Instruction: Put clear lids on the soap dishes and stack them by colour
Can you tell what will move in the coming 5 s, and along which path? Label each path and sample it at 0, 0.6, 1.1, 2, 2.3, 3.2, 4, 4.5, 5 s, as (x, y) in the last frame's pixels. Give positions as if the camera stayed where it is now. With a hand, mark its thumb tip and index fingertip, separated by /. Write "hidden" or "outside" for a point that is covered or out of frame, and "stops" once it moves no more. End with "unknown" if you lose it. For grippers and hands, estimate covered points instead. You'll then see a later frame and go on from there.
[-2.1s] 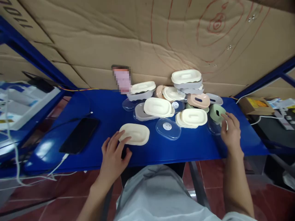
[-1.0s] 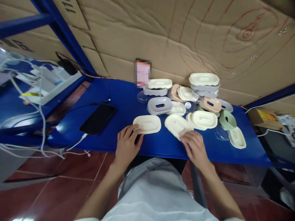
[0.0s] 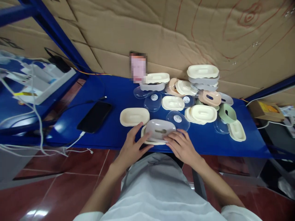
cream oval tray: (135, 117) (135, 117) (135, 117) (137, 118) (154, 127) (158, 130) (160, 129) (143, 126) (133, 123)
grey slotted soap dish: (160, 131) (156, 135) (157, 138) (118, 103) (126, 106) stops
clear lid with sticker: (178, 120) (177, 121) (157, 135) (118, 99) (126, 103) stops
cream oval tray: (204, 113) (204, 113) (204, 113) (204, 113) (205, 114) (204, 119) (205, 121) (167, 137) (168, 133)
clear lid with sticker: (187, 101) (187, 101) (187, 101) (187, 101) (187, 101) (187, 120) (191, 128) stops
left hand: (150, 143)/(152, 132) (148, 145)/(153, 139) (152, 147)/(149, 126) (119, 110)/(107, 95) (125, 115)/(114, 99) (152, 140)/(153, 135) (190, 155)/(197, 145) (137, 139)/(139, 135) (131, 138)/(132, 132)
right hand: (169, 144)/(163, 139) (177, 133)/(178, 122) (165, 147)/(157, 138) (144, 141)/(141, 128) (194, 129)/(190, 119) (201, 124)/(199, 120) (205, 133)/(203, 127) (166, 150)/(160, 145) (181, 142)/(178, 132)

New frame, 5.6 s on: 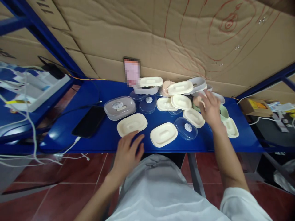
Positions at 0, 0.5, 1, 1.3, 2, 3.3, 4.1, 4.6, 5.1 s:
cream oval tray: (132, 125) (132, 125) (132, 125) (132, 125) (132, 125) (132, 125) (132, 125) (132, 125) (140, 129)
grey slotted soap dish: (120, 109) (120, 109) (120, 109) (120, 109) (120, 109) (120, 109) (115, 108) (112, 107) (112, 107)
clear lid with sticker: (119, 106) (119, 106) (119, 106) (119, 106) (119, 106) (119, 106) (114, 104) (111, 104) (112, 103)
cream oval tray: (164, 134) (162, 134) (156, 143) hidden hidden hidden hidden hidden hidden
grey slotted soap dish: (197, 83) (201, 90) (158, 132) (158, 133) (157, 138) (149, 132) (113, 96) (112, 88) (112, 88)
clear lid with sticker: (186, 128) (186, 128) (186, 128) (185, 127) (157, 135) (149, 129) (112, 92) (111, 85) (111, 85)
left hand: (141, 143)/(143, 135) (155, 145)/(155, 140) (153, 146)/(156, 135) (152, 147)/(155, 137) (152, 148)/(149, 127) (143, 141)/(140, 126) (115, 107)/(102, 92) (121, 115)/(101, 105) (139, 140)/(138, 129)
right hand: (200, 104)/(198, 95) (200, 98)/(203, 93) (163, 144)/(157, 141) (171, 142)/(167, 132) (163, 148)/(155, 138) (168, 146)/(172, 130) (171, 140)/(170, 126) (170, 139)/(167, 130) (181, 122)/(179, 112)

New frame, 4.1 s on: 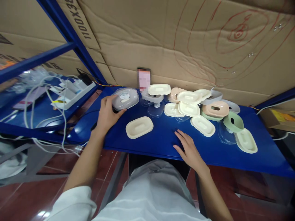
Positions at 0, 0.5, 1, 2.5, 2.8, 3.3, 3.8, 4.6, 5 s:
cream oval tray: (140, 127) (140, 127) (146, 131) (157, 145) hidden hidden hidden hidden hidden
grey slotted soap dish: (125, 100) (126, 94) stops
clear lid with sticker: (125, 96) (125, 90) stops
peach slotted soap dish: (215, 109) (215, 109) (215, 109) (161, 134) (160, 138) (159, 139) (159, 138) (155, 139) (155, 139)
clear lid with sticker: hidden hidden hidden hidden hidden (179, 119) (169, 119) (158, 131) (155, 136)
left hand: (126, 110)/(117, 96) (130, 117)/(115, 107) (144, 141)/(144, 132) (154, 148)/(156, 137) (154, 149)/(155, 140) (153, 147)/(154, 140) (152, 147)/(153, 136) (151, 148)/(143, 126) (150, 149)/(148, 133)
right hand: (175, 146)/(175, 131) (175, 145)/(172, 135) (187, 129)/(185, 118) (160, 148)/(155, 141) (160, 151)/(154, 144) (176, 128)/(174, 117) (177, 135)/(170, 132) (166, 142)/(161, 134) (163, 149)/(152, 146)

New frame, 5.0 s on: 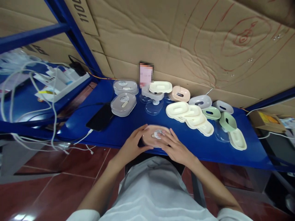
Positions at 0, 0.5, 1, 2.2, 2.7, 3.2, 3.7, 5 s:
peach slotted soap dish: (157, 137) (147, 127) (123, 82) stops
clear lid with sticker: (157, 134) (148, 123) (123, 77) stops
clear lid with sticker: (154, 106) (154, 106) (154, 106) (154, 127) (153, 124) stops
grey slotted soap dish: (153, 95) (153, 95) (153, 95) (153, 95) (155, 100) (141, 127) (159, 149) (167, 144)
grey slotted soap dish: (201, 102) (201, 102) (201, 102) (201, 102) (201, 102) (201, 102) (201, 102) (169, 136)
left hand: (152, 147)/(149, 130) (142, 135)/(133, 121) (123, 84)/(112, 76) (146, 133)/(147, 129) (149, 104)/(155, 100) (138, 139)/(145, 129) (155, 160)/(165, 156) (162, 150)/(162, 134)
right hand: (164, 147)/(154, 143) (168, 145)/(169, 133) (169, 141)/(167, 129) (169, 138)/(168, 126) (169, 138)/(168, 128) (171, 137)/(168, 127) (185, 123)/(186, 113) (175, 150)/(169, 142)

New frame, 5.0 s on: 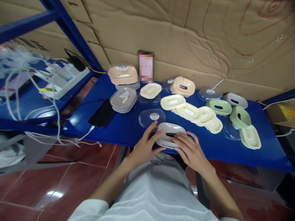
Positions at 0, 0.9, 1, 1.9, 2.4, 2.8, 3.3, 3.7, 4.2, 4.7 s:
clear lid with sticker: (152, 118) (152, 118) (152, 118) (152, 118) (152, 118) (152, 118) (147, 121) (163, 135) (164, 137) (147, 117)
grey slotted soap dish: (169, 144) (171, 145) (171, 145) (157, 139) (156, 136) (167, 140) (166, 139) (163, 138) (164, 139) (147, 120)
grey slotted soap dish: (171, 134) (173, 135) (173, 135) (196, 131) stops
cream oval tray: (188, 111) (188, 111) (188, 111) (188, 111) (174, 137) hidden hidden hidden hidden hidden
left hand: (164, 148)/(164, 132) (165, 147)/(167, 133) (165, 147)/(166, 130) (152, 149)/(151, 139) (151, 151)/(147, 139) (160, 152)/(159, 140) (151, 136)/(152, 124) (154, 141)/(158, 130) (157, 146)/(162, 136) (145, 129)/(140, 118)
right hand: (177, 148)/(171, 140) (176, 151)/(171, 143) (176, 150)/(173, 143) (199, 122)/(197, 115) (170, 152)/(167, 151) (176, 151)/(176, 142) (175, 150)/(171, 140) (171, 148)/(179, 130) (172, 147)/(174, 135) (173, 145)/(178, 130)

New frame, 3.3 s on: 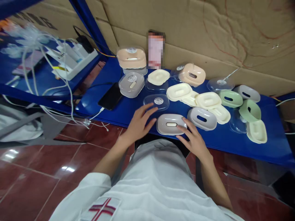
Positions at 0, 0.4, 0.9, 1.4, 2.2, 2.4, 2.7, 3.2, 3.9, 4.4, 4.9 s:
clear lid with sticker: (156, 103) (170, 117) (171, 120) (155, 100) (136, 74) (136, 73) (133, 73) stops
grey slotted soap dish: (171, 125) (169, 123) (170, 124) (155, 103) (136, 80) (136, 79) stops
grey slotted soap dish: (202, 118) (202, 118) (202, 118) (202, 118) (202, 118) (202, 118) (202, 118) (204, 118) (169, 119) (160, 120) (161, 120)
clear lid with sticker: (156, 85) (156, 85) (156, 85) (156, 85) (156, 85) (156, 85) (156, 85) (156, 85) (156, 85) (162, 90) (160, 114)
cream oval tray: (179, 91) (179, 91) (179, 91) (179, 91) (179, 91) (179, 91) (179, 91) (173, 100) hidden hidden hidden
left hand: (157, 121)/(159, 109) (160, 125)/(164, 115) (162, 131)/(168, 121) (152, 114)/(148, 102) (144, 91)/(126, 74) (144, 91)/(123, 73) (156, 95)/(156, 83) (169, 117)/(170, 110) (160, 130)/(165, 122) (153, 129)/(155, 123) (155, 130)/(150, 106)
right hand: (179, 136)/(176, 126) (176, 134)/(186, 116) (176, 134)/(180, 121) (178, 132)/(184, 117) (178, 131)/(175, 123) (178, 131)/(175, 124) (178, 131)/(175, 124) (201, 128)/(202, 120) (171, 130)/(166, 123) (167, 101)/(165, 90) (174, 120)/(167, 111)

